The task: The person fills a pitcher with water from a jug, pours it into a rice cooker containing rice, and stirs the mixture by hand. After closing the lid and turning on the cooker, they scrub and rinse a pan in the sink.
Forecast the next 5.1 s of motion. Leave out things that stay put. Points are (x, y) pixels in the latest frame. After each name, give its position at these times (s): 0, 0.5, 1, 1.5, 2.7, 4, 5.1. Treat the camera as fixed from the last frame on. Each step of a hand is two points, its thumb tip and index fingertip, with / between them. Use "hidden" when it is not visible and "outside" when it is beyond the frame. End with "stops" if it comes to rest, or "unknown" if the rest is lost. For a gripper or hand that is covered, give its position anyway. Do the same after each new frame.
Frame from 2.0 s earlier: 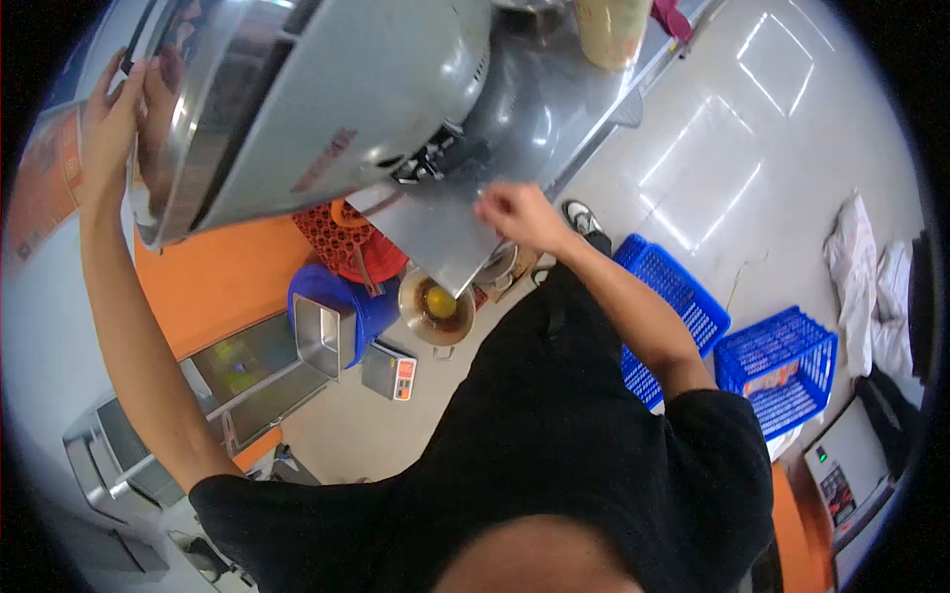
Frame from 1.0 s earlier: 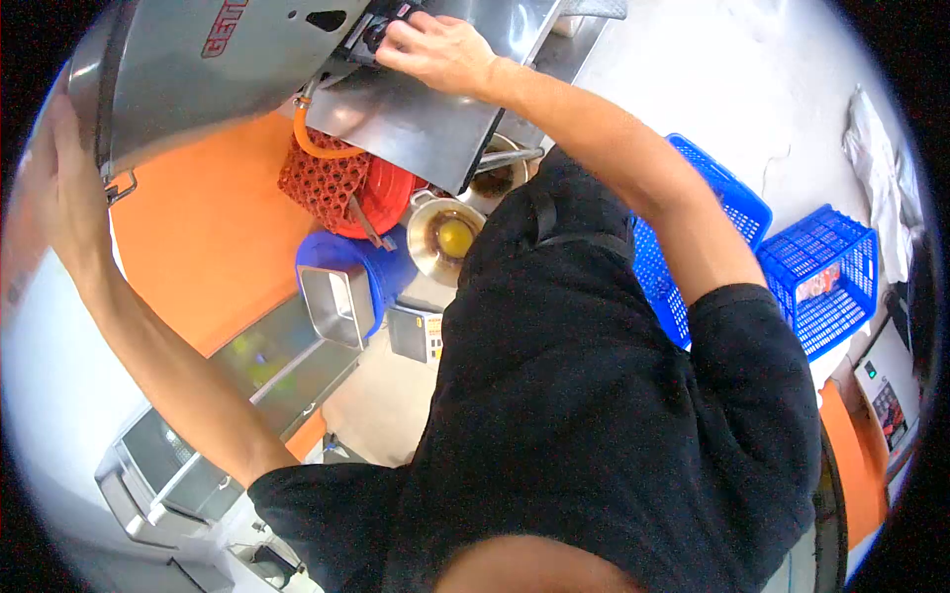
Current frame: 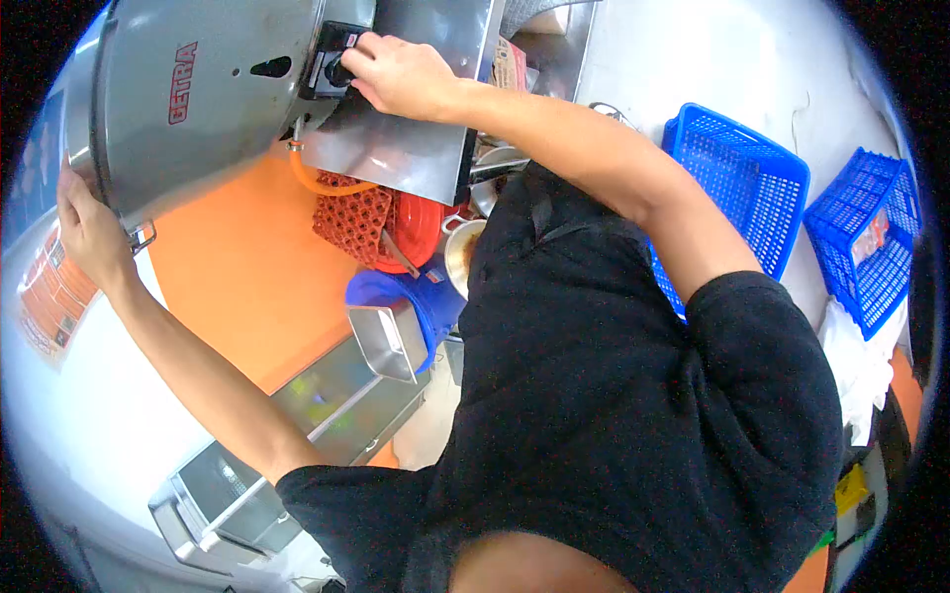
left hand: (69, 173)/(76, 155) (69, 168)/(78, 150) (87, 191)/(55, 192) (358, 528)/(407, 513) unknown
right hand: (358, 80)/(358, 52) (381, 63)/(361, 43) (406, 61)/(373, 35) (603, 39)/(579, 8) unknown

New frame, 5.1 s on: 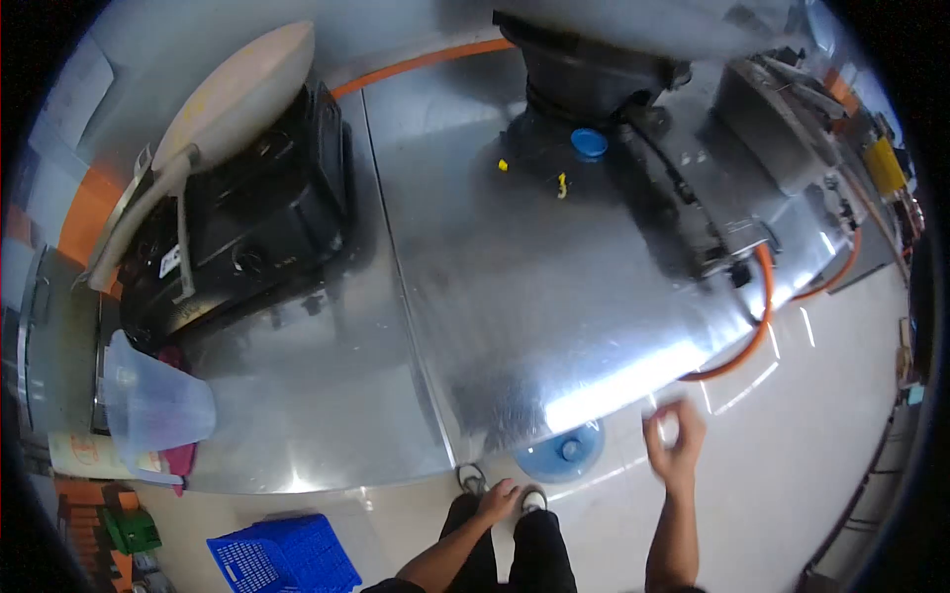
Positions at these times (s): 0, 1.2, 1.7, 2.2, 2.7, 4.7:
blue jug cap: (589, 142) (641, 419) hidden hidden hidden hidden
pale pink frying pan: (237, 96) (237, 96) (237, 96) (237, 96) (237, 96) outside
left hand: (515, 486)/(510, 480) (475, 531)/(473, 524) outside outside (100, 187)/(94, 187) outside
right hand: (652, 416)/(661, 412) (664, 413)/(651, 404) (576, 445)/(582, 443) (563, 443)/(578, 441) (562, 450)/(579, 443) unknown

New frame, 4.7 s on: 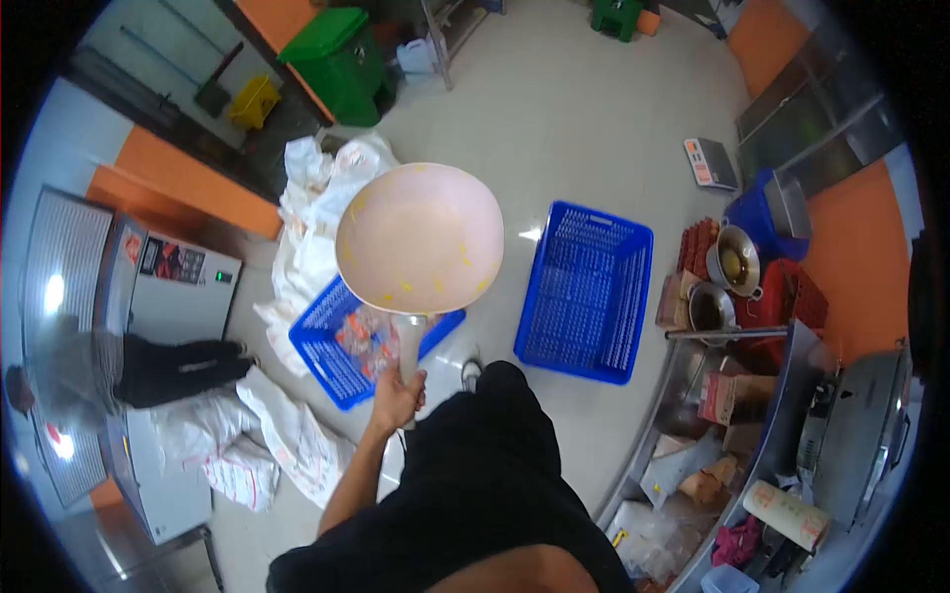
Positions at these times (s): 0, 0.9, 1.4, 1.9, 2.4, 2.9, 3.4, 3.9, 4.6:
pale pink frying pan: (420, 239) (348, 17) outside (381, 6) outside outside stops
left hand: (424, 371)/(419, 368) (409, 13)/(404, 17) outside outside outside outside stops
right hand: outside/(807, 589) outside outside outside outside outside outside outside outside

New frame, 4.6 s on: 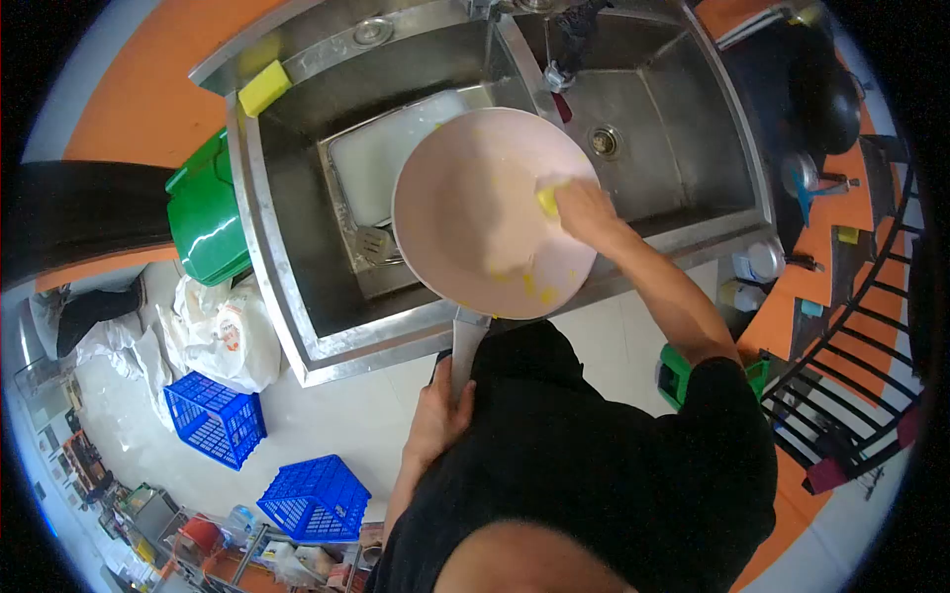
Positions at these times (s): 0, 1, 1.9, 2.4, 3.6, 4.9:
pale pink frying pan: (496, 213) (491, 206) (447, 196) (392, 148) (426, 174) (405, 187)
yellow sponge: (551, 200) (497, 292) (434, 276) (434, 232) (457, 90) (457, 90)
black faucet spray nozzle: (572, 44) (572, 44) (572, 44) (572, 44) (533, 70) (541, 53)
left hand: (471, 384)/(454, 357) (458, 375)/(442, 343) (427, 370)/(408, 340) (417, 329)/(394, 307) (460, 316)/(454, 302) (453, 316)/(444, 304)
right hand: (557, 210)/(556, 204) (511, 291)/(505, 286) (465, 270)/(460, 261) (435, 221)/(429, 216) (515, 44)/(519, 57) (530, 24)/(524, 17)

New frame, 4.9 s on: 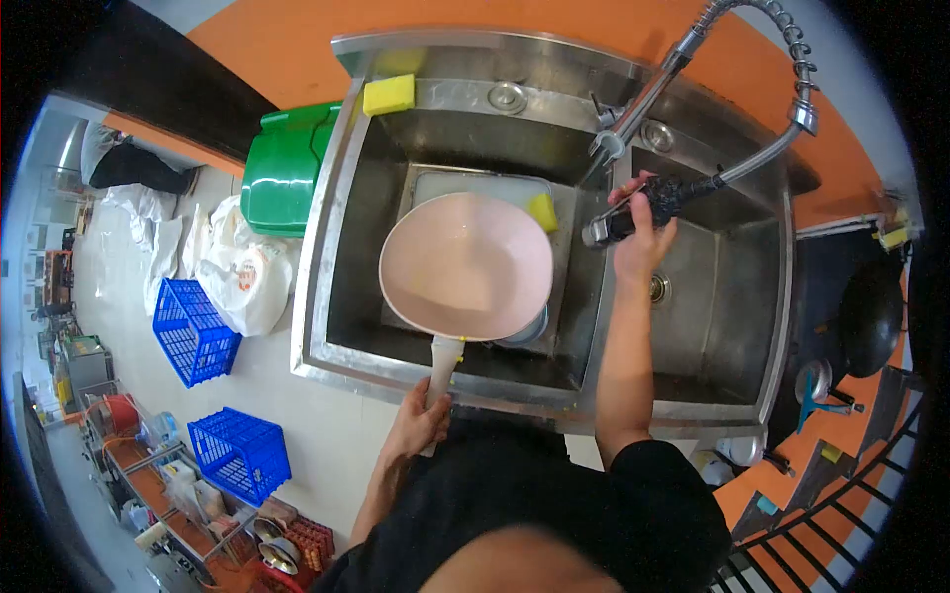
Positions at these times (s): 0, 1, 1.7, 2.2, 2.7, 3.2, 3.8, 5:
pale pink frying pan: (466, 267) (490, 272) (490, 211) (480, 203) (501, 266) (500, 271) (510, 256) (479, 249)
black faucet spray nozzle: (638, 212) (534, 223) (554, 249) (553, 253) (544, 201) (541, 218) (608, 199) (608, 199)
left hand: (450, 395)/(447, 380) (461, 404)/(460, 385) (450, 365)/(445, 341) (464, 358)/(458, 335) (468, 410)/(466, 383) (465, 423)/(467, 404) (471, 411)/(466, 381) (446, 396)/(445, 375)
right hand: (643, 188)/(641, 176) (592, 188)/(566, 216) (563, 212)/(557, 232) (556, 222)/(552, 245) (542, 178)/(532, 201) (559, 187)/(548, 206) (424, 297)/(442, 260) (446, 278)/(437, 245)

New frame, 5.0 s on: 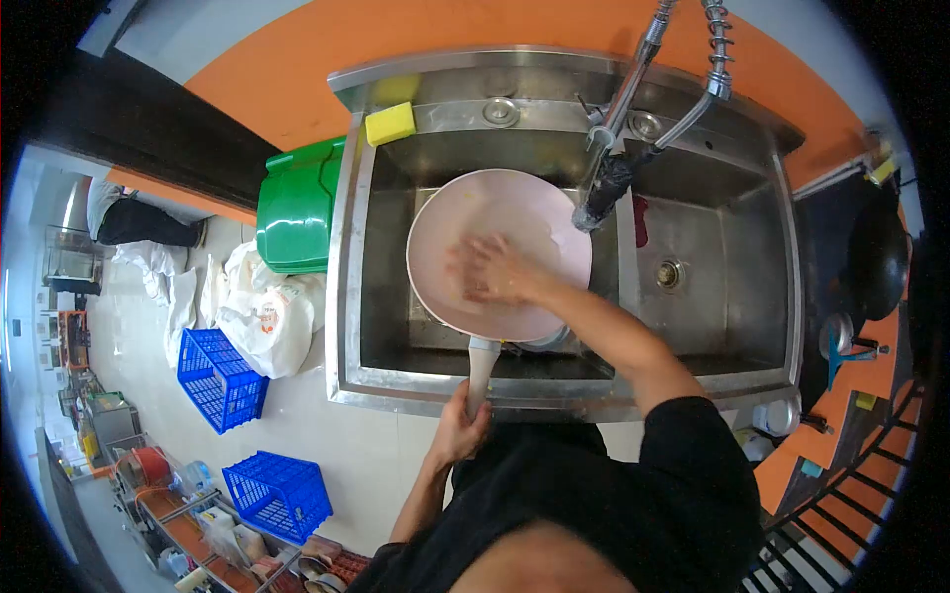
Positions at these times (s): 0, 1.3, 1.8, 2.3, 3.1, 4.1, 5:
pale pink frying pan: (499, 255) (490, 273) (504, 277) (482, 248) (499, 246) (499, 287) (511, 293)
black faucet spray nozzle: (606, 190) (583, 196) (560, 258) (576, 278) (636, 189) stops
left hand: (486, 399)/(483, 379) (482, 413)/(477, 395) (497, 417)/(497, 404) (494, 387)/(490, 369) (505, 398)/(493, 372) (508, 427)/(497, 404) (512, 435)/(494, 410)
right hand: (471, 288)/(457, 259) (597, 152)/(589, 168) (579, 194)/(576, 230) (587, 213)/(580, 248) (517, 338)/(513, 332) (489, 253)/(484, 222) (492, 269)/(490, 237)

